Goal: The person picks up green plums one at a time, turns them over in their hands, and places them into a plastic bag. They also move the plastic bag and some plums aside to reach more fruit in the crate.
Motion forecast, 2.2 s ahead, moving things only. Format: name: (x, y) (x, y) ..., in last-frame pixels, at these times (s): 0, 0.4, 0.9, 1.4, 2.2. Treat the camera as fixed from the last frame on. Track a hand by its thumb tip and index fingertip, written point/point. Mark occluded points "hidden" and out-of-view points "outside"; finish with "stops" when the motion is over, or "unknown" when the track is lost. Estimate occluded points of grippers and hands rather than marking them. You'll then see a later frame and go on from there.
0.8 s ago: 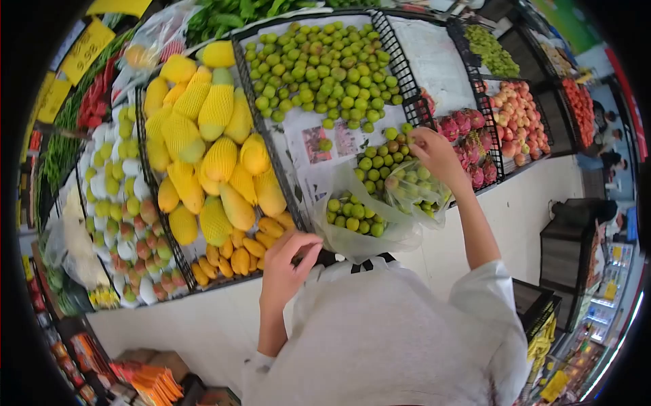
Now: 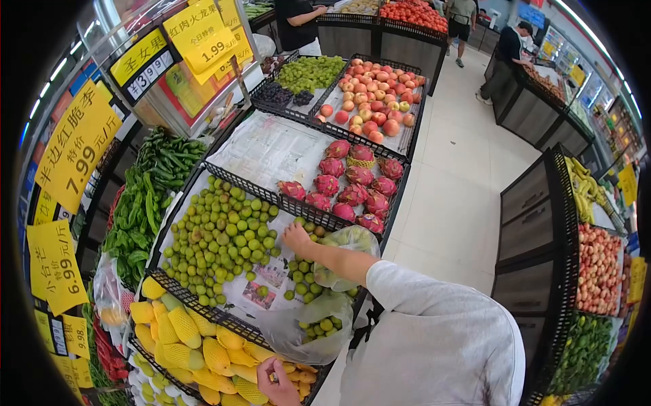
green plum: hidden hidden (293, 277) (295, 293) (329, 283)
left hand: (275, 362)/(274, 361) (283, 357)/(281, 355) (297, 324)/(294, 316) (287, 300)/(282, 284) (309, 294)/(318, 270)
right hand: (290, 241)/(288, 236) (289, 241)/(283, 234) (296, 287)/(280, 275) (303, 307)/(280, 287) (331, 301)/(322, 273)

